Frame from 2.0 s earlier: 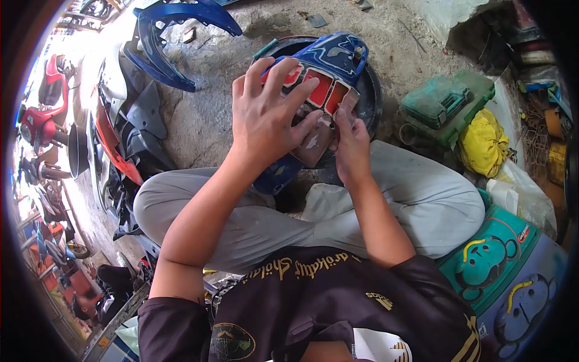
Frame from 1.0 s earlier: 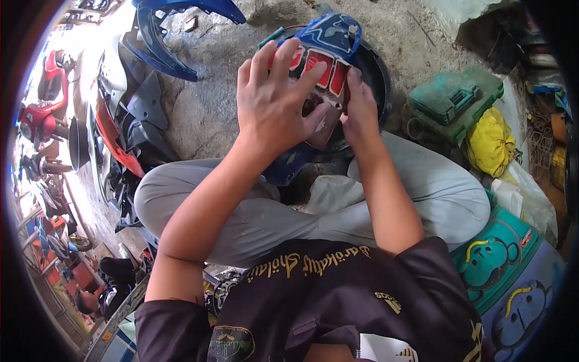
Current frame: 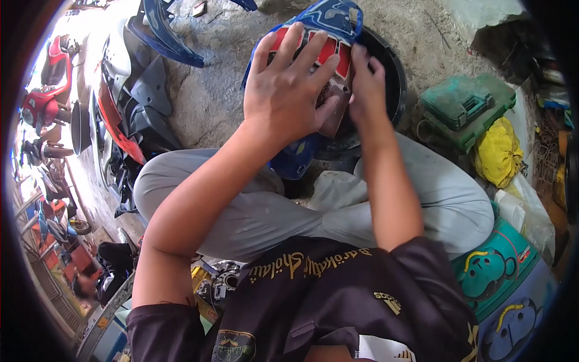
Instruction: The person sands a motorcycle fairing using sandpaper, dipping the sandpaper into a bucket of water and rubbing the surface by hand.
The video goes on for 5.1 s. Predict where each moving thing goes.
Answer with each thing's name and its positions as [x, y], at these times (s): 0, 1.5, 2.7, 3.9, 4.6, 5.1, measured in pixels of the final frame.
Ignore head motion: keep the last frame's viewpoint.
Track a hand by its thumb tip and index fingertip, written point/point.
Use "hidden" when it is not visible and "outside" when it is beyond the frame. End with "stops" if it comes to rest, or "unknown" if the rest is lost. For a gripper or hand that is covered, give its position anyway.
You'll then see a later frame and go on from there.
blue motorcycle fairing with red patches: [308, 78] [304, 75] [302, 74] [299, 70] [297, 74] [287, 76]
reddish-brown sandpaper piece: hidden hidden [349, 58] hidden [354, 70] [348, 42]
left hand: [327, 98]/[334, 62] [323, 91]/[327, 53] [324, 89]/[325, 51] [320, 87]/[321, 47] [324, 83]/[319, 48] [325, 80]/[315, 48]
right hand: [354, 47]/[366, 60] [343, 61]/[356, 72] [343, 57]/[355, 68] [336, 24]/[338, 30] [347, 74]/[349, 69] [345, 46]/[347, 41]

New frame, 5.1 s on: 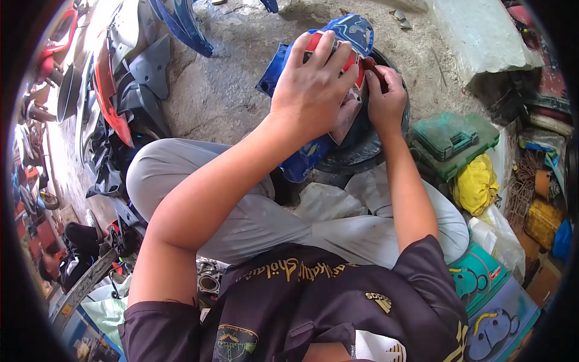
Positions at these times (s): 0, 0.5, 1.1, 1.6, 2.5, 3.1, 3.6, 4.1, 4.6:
blue motorcycle fairing with red patches: [318, 87] [327, 86] [326, 86] [332, 84] [330, 85] [329, 87] stops
reddish-brown sandpaper piece: [372, 69] [370, 74] [374, 64] [374, 64] [373, 68] [374, 64] [367, 93] [363, 100] [369, 80]
left hand: [352, 99]/[351, 69] [350, 100]/[354, 69] [349, 100]/[356, 68] [350, 99]/[355, 69] [348, 101]/[355, 70] [349, 101]/[355, 69] [349, 96]/[354, 69] [350, 94]/[346, 84] [349, 97]/[348, 85]
right hand: [369, 72]/[371, 67] [369, 74]/[369, 69] [369, 74]/[368, 68] [372, 67]/[372, 62] [371, 69]/[370, 67] [372, 63]/[371, 61] [365, 88]/[365, 82] [358, 102]/[357, 99] [367, 85]/[367, 77]

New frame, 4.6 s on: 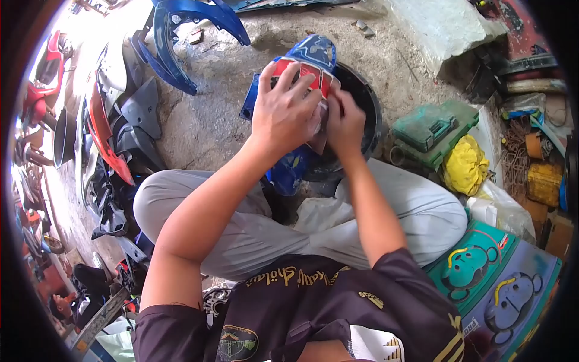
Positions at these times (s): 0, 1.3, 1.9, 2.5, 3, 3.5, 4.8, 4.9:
blue motorcycle fairing with red patches: [294, 105] [315, 109] stops
reddish-brown sandpaper piece: [334, 91] [371, 132] [362, 139] [361, 135] [359, 135] [352, 136] [360, 139] [362, 142]
left hand: [317, 108]/[314, 98] [353, 148]/[348, 143] [348, 149]/[354, 129] [349, 149]/[357, 127] [339, 140]/[349, 131] [335, 139]/[343, 131] [336, 142]/[349, 131] [336, 142]/[349, 130]
right hand: [333, 95]/[331, 89] [376, 142]/[377, 130] [372, 141]/[365, 133] [370, 142]/[385, 120] [361, 147]/[367, 126] [357, 148]/[359, 133] [359, 152]/[360, 133] [359, 153]/[361, 135]

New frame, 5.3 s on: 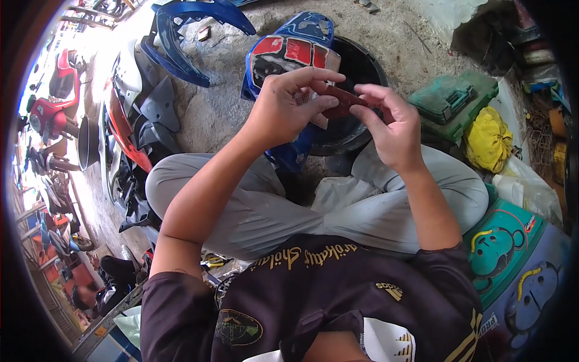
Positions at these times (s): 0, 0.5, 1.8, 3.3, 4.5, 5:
reddish-brown sandpaper piece: [341, 101] [349, 105] [378, 89] hidden hidden hidden
left hand: [331, 105]/[338, 88] [329, 105]/[338, 91] [338, 105]/[343, 93] [300, 74]/[296, 51] stops
right hand: [353, 109]/[356, 90] [356, 107]/[354, 92] [387, 83]/[381, 74] [328, 51]/[326, 52] [329, 55]/[326, 60] [326, 73]/[323, 70]

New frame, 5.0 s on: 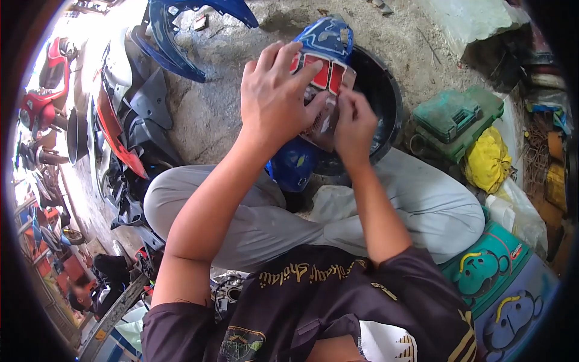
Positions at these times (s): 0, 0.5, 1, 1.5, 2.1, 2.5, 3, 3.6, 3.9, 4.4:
right hand: [344, 93]/[340, 88] [346, 66]/[344, 58] [340, 88]/[340, 79] [346, 69]/[343, 62] [343, 92]/[337, 81] [348, 74]/[344, 61] [344, 93]/[339, 79] [347, 72]/[342, 60] [346, 69]/[341, 57] [343, 96]/[337, 80]

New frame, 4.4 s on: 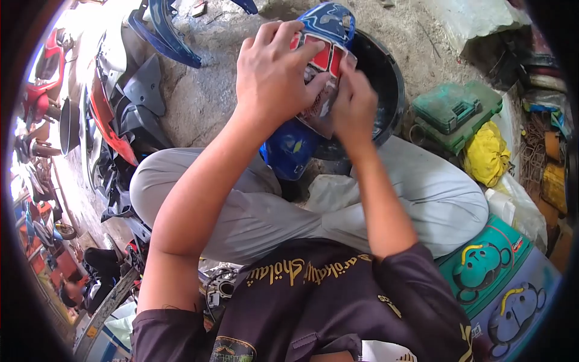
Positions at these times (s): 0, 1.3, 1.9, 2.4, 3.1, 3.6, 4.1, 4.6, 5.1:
right hand: [347, 74]/[341, 59] [352, 54]/[345, 44] [349, 53]/[344, 43] [348, 73]/[340, 59] [346, 76]/[340, 61] [352, 54]/[346, 43] [349, 63]/[344, 49] [339, 80]/[337, 64] [351, 49]/[345, 39]

